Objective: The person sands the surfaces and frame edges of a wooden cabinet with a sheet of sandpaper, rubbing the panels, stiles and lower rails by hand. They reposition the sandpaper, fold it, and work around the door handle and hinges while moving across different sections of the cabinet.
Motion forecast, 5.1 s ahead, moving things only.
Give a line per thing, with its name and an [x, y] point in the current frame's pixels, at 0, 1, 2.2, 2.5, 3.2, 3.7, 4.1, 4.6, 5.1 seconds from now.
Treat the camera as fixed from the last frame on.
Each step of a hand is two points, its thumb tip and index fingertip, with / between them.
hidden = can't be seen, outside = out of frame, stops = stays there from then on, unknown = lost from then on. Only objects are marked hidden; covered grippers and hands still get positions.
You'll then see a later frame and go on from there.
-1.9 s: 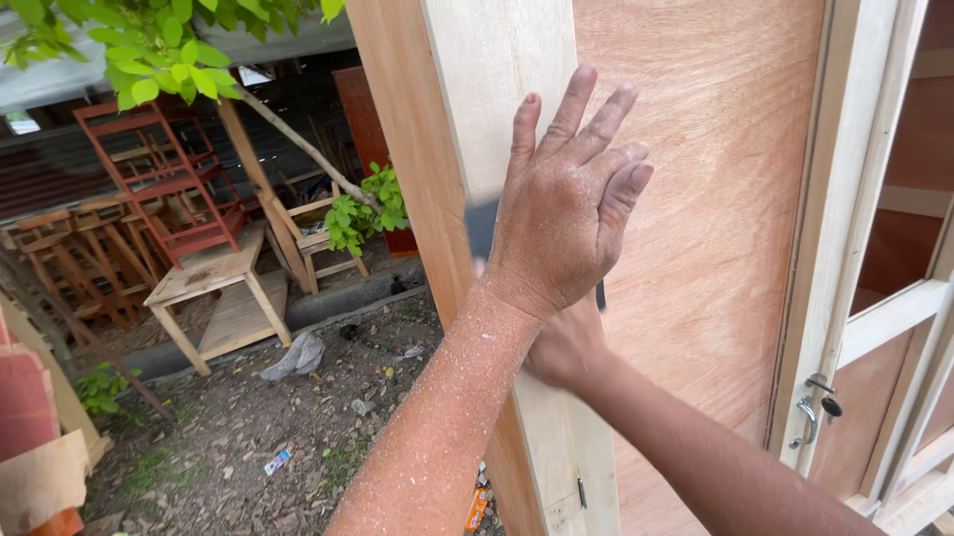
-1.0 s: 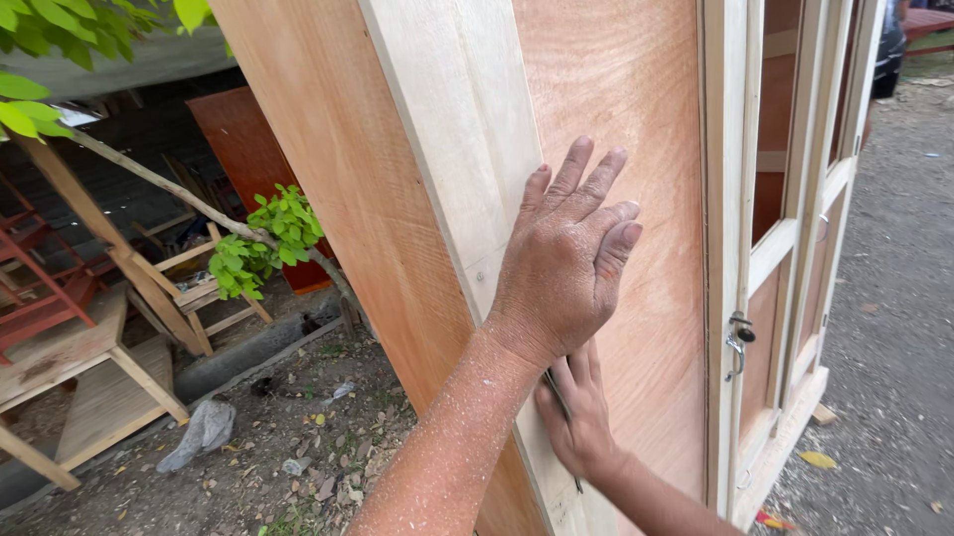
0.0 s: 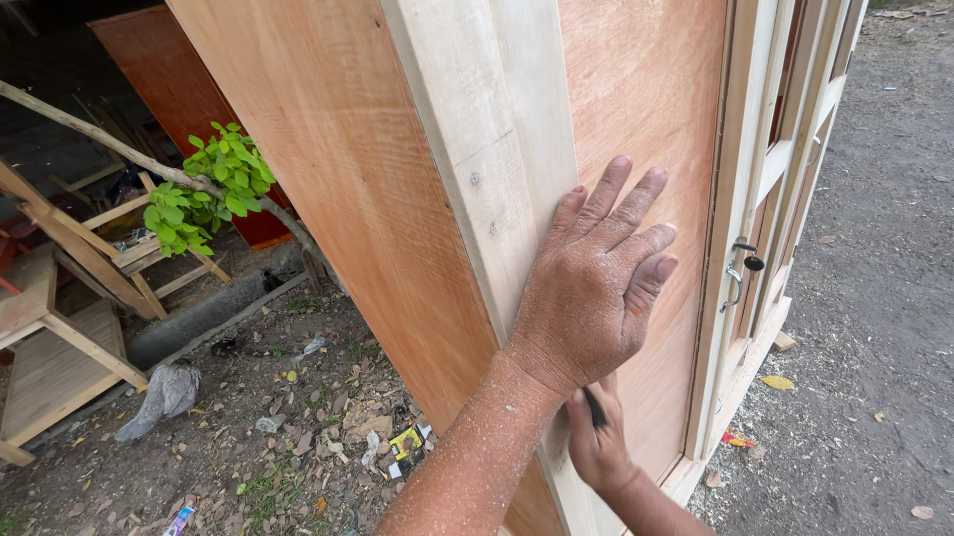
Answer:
dark sandpaper sheet: [595, 406] hidden [519, 382] [539, 277] [588, 5] outside outside outside outside
left hand: [673, 259]/[669, 237] [685, 246]/[683, 222] [689, 6]/[670, 1] outside outside outside outside outside outside
right hand: [571, 383]/[558, 363] [543, 364]/[534, 352] [492, 374]/[484, 330] [471, 228]/[474, 162] [585, 168]/[585, 113] outside outside outside outside

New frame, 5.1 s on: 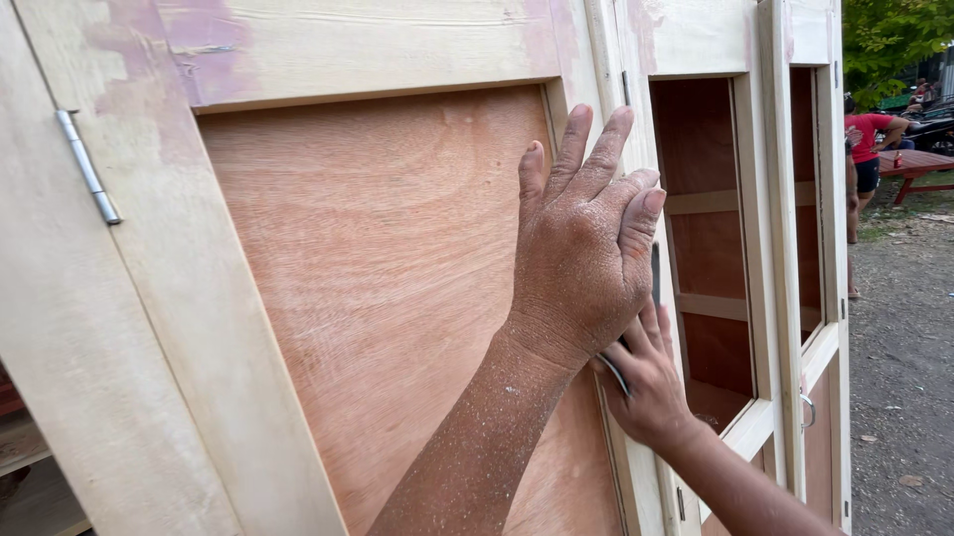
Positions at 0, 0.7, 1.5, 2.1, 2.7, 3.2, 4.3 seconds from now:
dark sandpaper sheet: [617, 365] [650, 192] [603, 42] [607, 19] [633, 180] [650, 292] [720, 281]
left hand: [657, 195]/[652, 185] [627, 223]/[610, 175] [623, 233]/[608, 185] [616, 237]/[601, 189] [613, 238]/[601, 188] [601, 243]/[581, 189] [583, 279]/[581, 235]
right hand: [589, 355]/[581, 316] [655, 226]/[650, 176] [601, 87]/[603, 32] [592, 30]/outside outside [652, 307]/[642, 252] [718, 322]/[698, 317]

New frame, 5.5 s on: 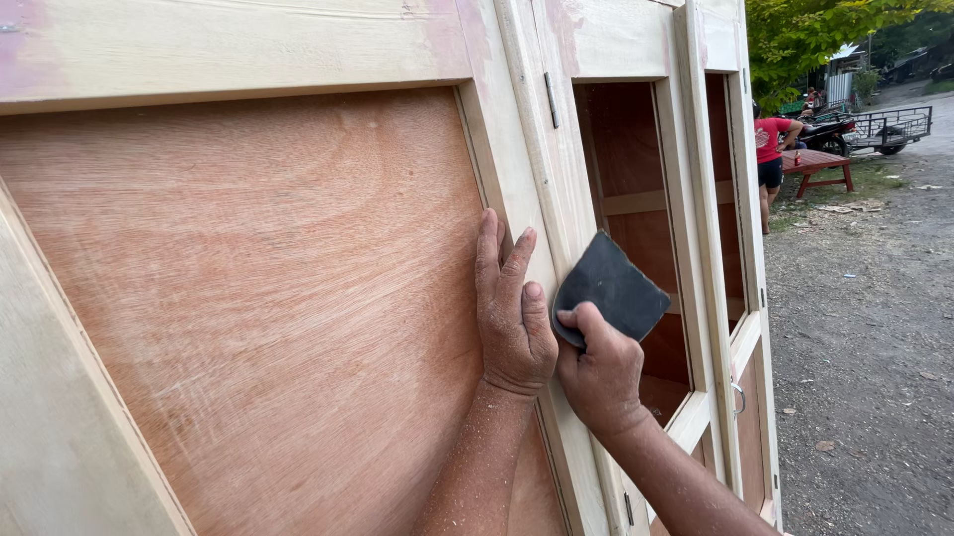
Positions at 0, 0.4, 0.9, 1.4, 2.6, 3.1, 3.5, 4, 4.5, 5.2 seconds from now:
dark sandpaper sheet: [611, 292] [605, 275] [590, 261] [566, 201] [596, 347] [602, 343] [586, 425] [554, 386] [550, 317] [443, 350]
left hand: [524, 278]/[527, 229] [523, 280]/[527, 230] [523, 283]/[520, 232] [518, 282]/[514, 230] [517, 274]/[524, 231] [518, 280]/[525, 240] [481, 265]/[493, 227] [452, 288]/[457, 240] [456, 319]/[437, 277] [514, 366]/[511, 334]
right hand: [555, 311]/[564, 314] [550, 301]/[561, 301] [535, 286]/[547, 287] [533, 240]/[562, 175] [571, 390]/[574, 338] [579, 387]/[580, 336] [552, 477]/[530, 434] [516, 438]/[500, 383] [604, 318]/[558, 295] [557, 254]/[554, 230]

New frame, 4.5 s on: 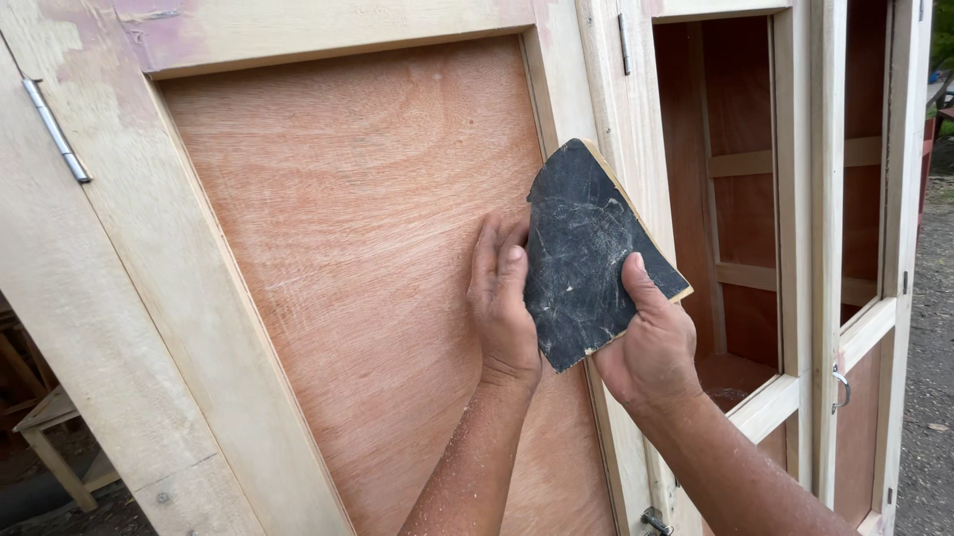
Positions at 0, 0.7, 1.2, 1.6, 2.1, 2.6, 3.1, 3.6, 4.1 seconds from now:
dark sandpaper sheet: [593, 253] [496, 273] [522, 295] [532, 295] [532, 314] [533, 318] [541, 344] [550, 388] [511, 241]
left hand: [508, 248]/[498, 214] [556, 293]/[556, 266] [561, 280]/[552, 265] [563, 269]/[561, 258] [563, 300]/[569, 293] [565, 289]/[568, 282] [567, 317]/[572, 308] [580, 360]/[585, 353] [544, 199]/[548, 193]
right hand: [642, 256]/[604, 235] [609, 198]/[608, 175] [599, 202]/[587, 188] [599, 203]/[588, 188] [588, 197]/[587, 185] [600, 204]/[589, 201] [600, 208]/[592, 204] [599, 211]/[589, 208] [619, 212]/[597, 206]

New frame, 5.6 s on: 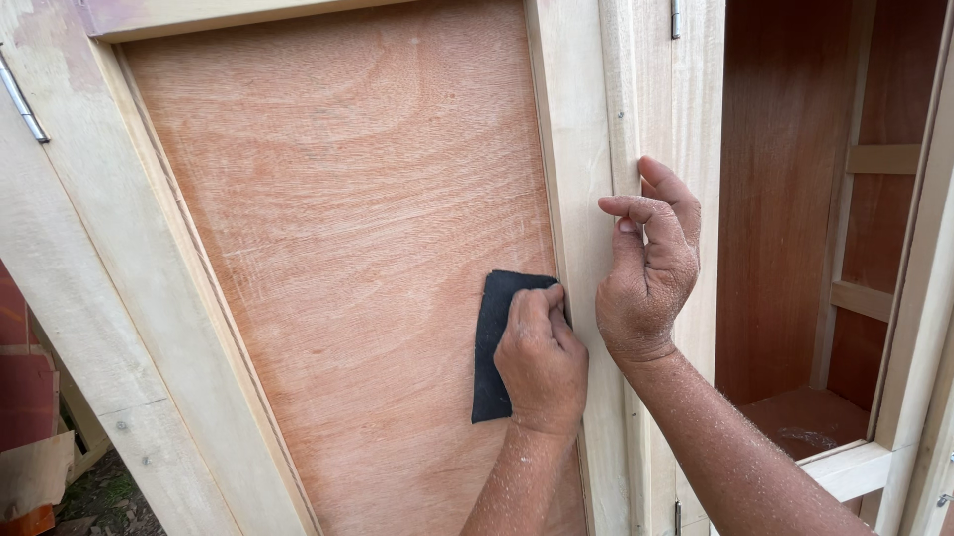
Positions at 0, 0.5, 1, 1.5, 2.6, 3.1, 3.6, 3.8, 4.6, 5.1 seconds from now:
dark sandpaper sheet: [507, 331] [512, 336] [515, 336] [513, 342] [525, 442] [529, 475] [526, 459] [534, 500] [524, 451] [524, 454]
left hand: [553, 302]/[558, 290] [551, 315]/[554, 311] [548, 317]/[548, 315] [548, 332]/[552, 320] [559, 442]/[561, 434] [562, 469]/[563, 457] [560, 460]/[562, 452] [566, 491]/[567, 484] [561, 462]/[563, 453] [559, 460]/[562, 454]
right hand: [632, 221]/[601, 211] [629, 222]/[600, 211] [628, 225]/[597, 215] [616, 223]/[591, 214] [541, 273]/[517, 267] [542, 274]/[521, 274] [539, 276]/[522, 275] [539, 275]/[521, 274] [545, 312]/[525, 313] [544, 332]/[528, 331]

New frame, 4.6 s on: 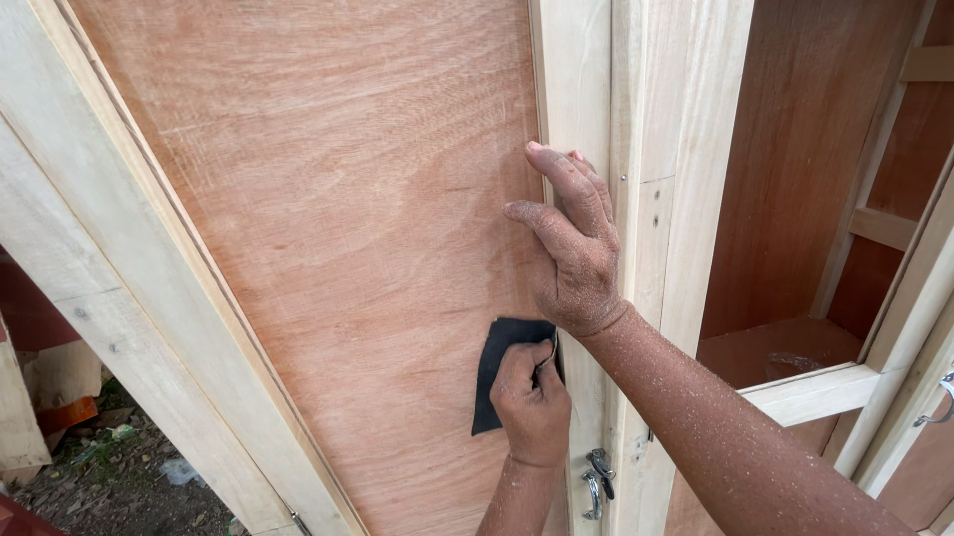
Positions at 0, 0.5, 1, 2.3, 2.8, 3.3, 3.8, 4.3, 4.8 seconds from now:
dark sandpaper sheet: [508, 360] [508, 362] [516, 403] [521, 408] [516, 413] [511, 383] [499, 331] [505, 350] [500, 340]
left hand: [544, 372]/[548, 363] [543, 369]/[546, 363] [549, 400]/[552, 392] [548, 401]/[554, 393] [553, 416]/[556, 405] [547, 385]/[552, 369] [545, 333]/[547, 327] [540, 353]/[545, 344] [541, 332]/[546, 320]
right hand: [532, 214]/[510, 215] [531, 237]/[513, 236] [529, 254]/[514, 254] [528, 264]/[515, 264] [537, 262]/[513, 260] [545, 250]/[521, 242] [547, 250]/[522, 240] stops

